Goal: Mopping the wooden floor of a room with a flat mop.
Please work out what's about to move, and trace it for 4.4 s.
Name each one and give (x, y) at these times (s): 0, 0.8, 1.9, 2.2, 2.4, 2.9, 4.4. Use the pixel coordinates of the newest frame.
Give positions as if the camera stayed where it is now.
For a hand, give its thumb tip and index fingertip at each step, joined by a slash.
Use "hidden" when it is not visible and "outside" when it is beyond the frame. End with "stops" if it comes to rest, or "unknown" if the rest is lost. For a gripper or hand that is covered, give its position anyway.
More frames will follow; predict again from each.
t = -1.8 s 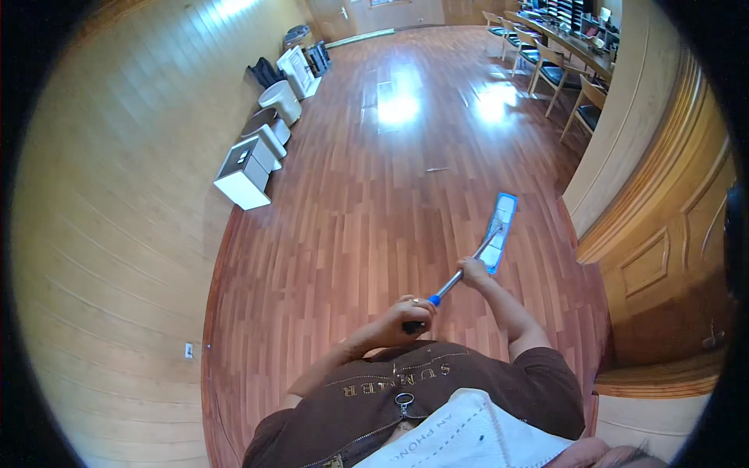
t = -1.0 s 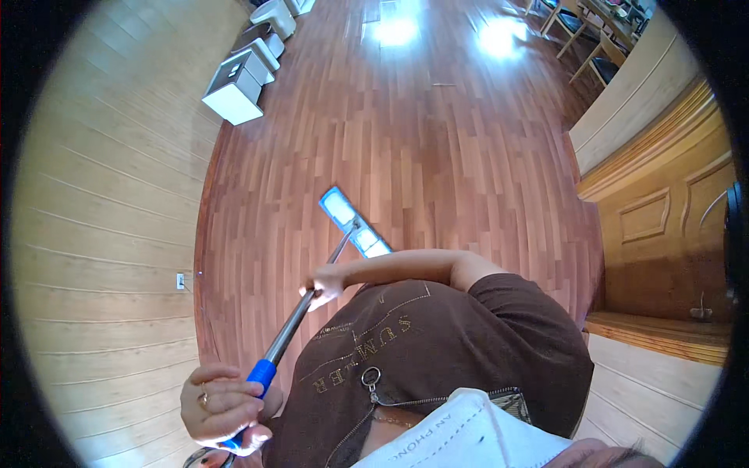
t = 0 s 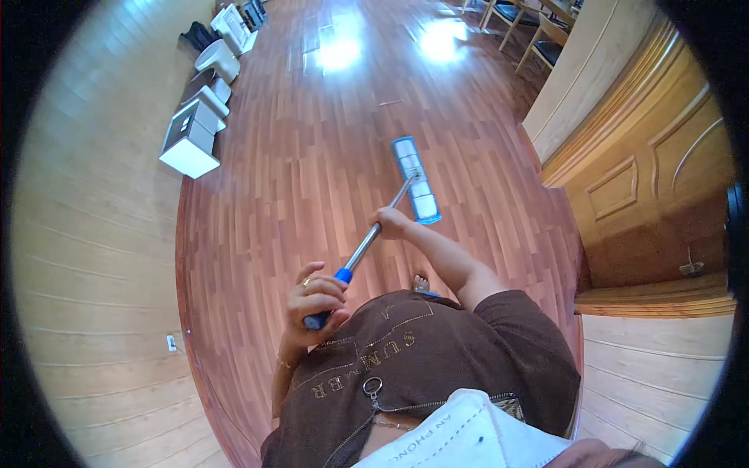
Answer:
flat mop with blue head and metal handle: (393, 206) (459, 177) (264, 157) (272, 158) (289, 166) (386, 230) (349, 376)
left hand: (352, 313)/(343, 308) (429, 218)/(426, 208) (205, 182)/(196, 179) (213, 202)/(205, 189) (217, 207)/(211, 193) (268, 253)/(271, 234) (224, 336)/(227, 343)
right hand: (373, 233)/(377, 231) (448, 183)/(457, 181) (290, 183)/(294, 176) (299, 179)/(302, 175) (318, 185)/(321, 180) (405, 232)/(406, 231) (373, 340)/(377, 342)

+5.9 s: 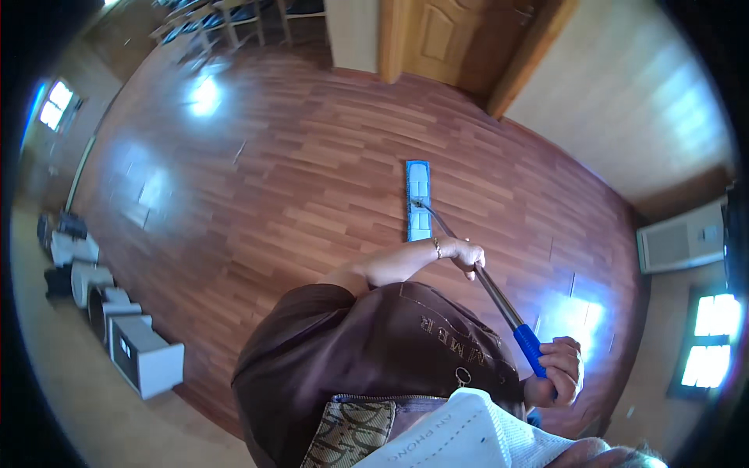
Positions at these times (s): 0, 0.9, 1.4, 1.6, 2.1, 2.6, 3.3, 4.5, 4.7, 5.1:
flat mop with blue head and metal handle: (452, 236) (284, 236) (302, 276) (333, 304) (415, 418) (407, 456) (264, 399) (221, 427) (248, 441) outside
left hand: (469, 282)/(470, 273) (306, 222)/(302, 227) (315, 264)/(316, 263) (342, 287)/(345, 286) (419, 391)/(416, 389) (419, 429)/(418, 426) (306, 366)/(296, 365) (241, 395)/(236, 403) (272, 408)/(265, 411) (344, 440)/(332, 439)
right hand: (534, 389)/(551, 368) (330, 287)/(322, 272) (373, 355)/(369, 349) (415, 413)/(407, 402) outside outside outside outside outside outside

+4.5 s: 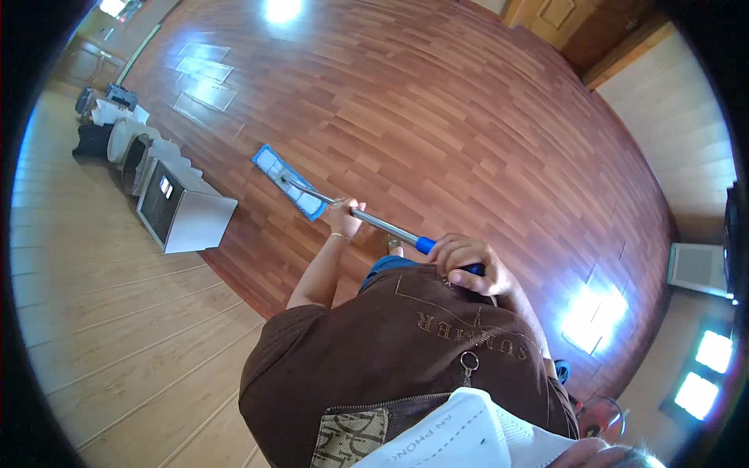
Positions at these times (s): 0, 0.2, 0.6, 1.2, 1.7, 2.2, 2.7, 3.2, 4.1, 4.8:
flat mop with blue head and metal handle: (355, 213) (401, 232) (497, 288) (480, 318) (368, 303) (301, 323) (305, 348) (358, 400) (365, 375) (351, 396)
left hand: (363, 204)/(352, 213) (405, 222)/(394, 227) (489, 271)/(477, 268) (479, 290)/(466, 293) (378, 270)/(370, 279) (317, 289)/(313, 296) (314, 311)/(312, 320) (364, 349)/(365, 357) (377, 314)/(368, 322) (354, 415)/(326, 377)
right hand: (450, 281)/(452, 279) (506, 327)/(506, 321) (548, 430)/(558, 407) (566, 441)/(569, 420) (478, 395)/(482, 382) (379, 391)/(383, 385) (381, 394)/(384, 390) (455, 450)/(451, 433) outside (385, 421)/(370, 419)

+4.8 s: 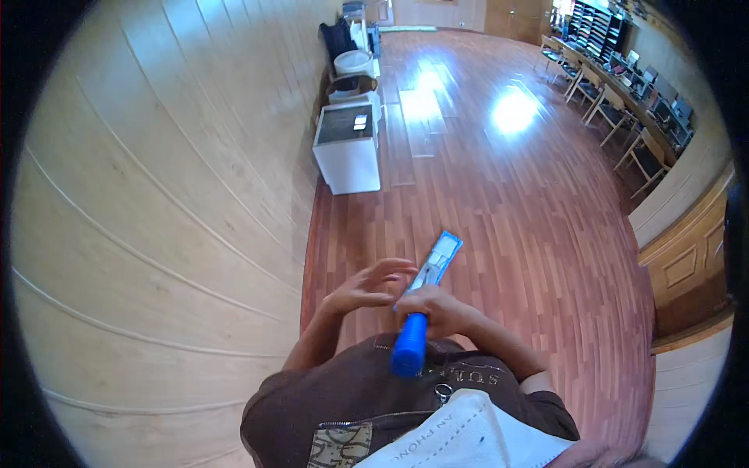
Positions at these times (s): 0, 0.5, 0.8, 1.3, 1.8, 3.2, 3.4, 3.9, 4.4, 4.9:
flat mop with blue head and metal handle: (424, 287) (392, 282) (390, 268) (438, 237) (499, 310) outside outside (519, 413) (530, 324) (573, 373)
left hand: (395, 309)/(412, 267) (353, 348)/(352, 336) (338, 323)/(343, 306) (363, 230)/(378, 217) (429, 258)/(452, 253) outside outside (499, 415)/(509, 415) (505, 357)/(532, 333) (565, 419)/(583, 397)
right hand: (407, 340)/(405, 323) (387, 297)/(391, 292) (389, 287)/(390, 282) (422, 259)/(424, 258) (471, 309)/(475, 310) (407, 457)/(399, 458) (423, 451)/(419, 454) (502, 395)/(507, 397) (495, 316)/(501, 315) (539, 355)/(542, 358)

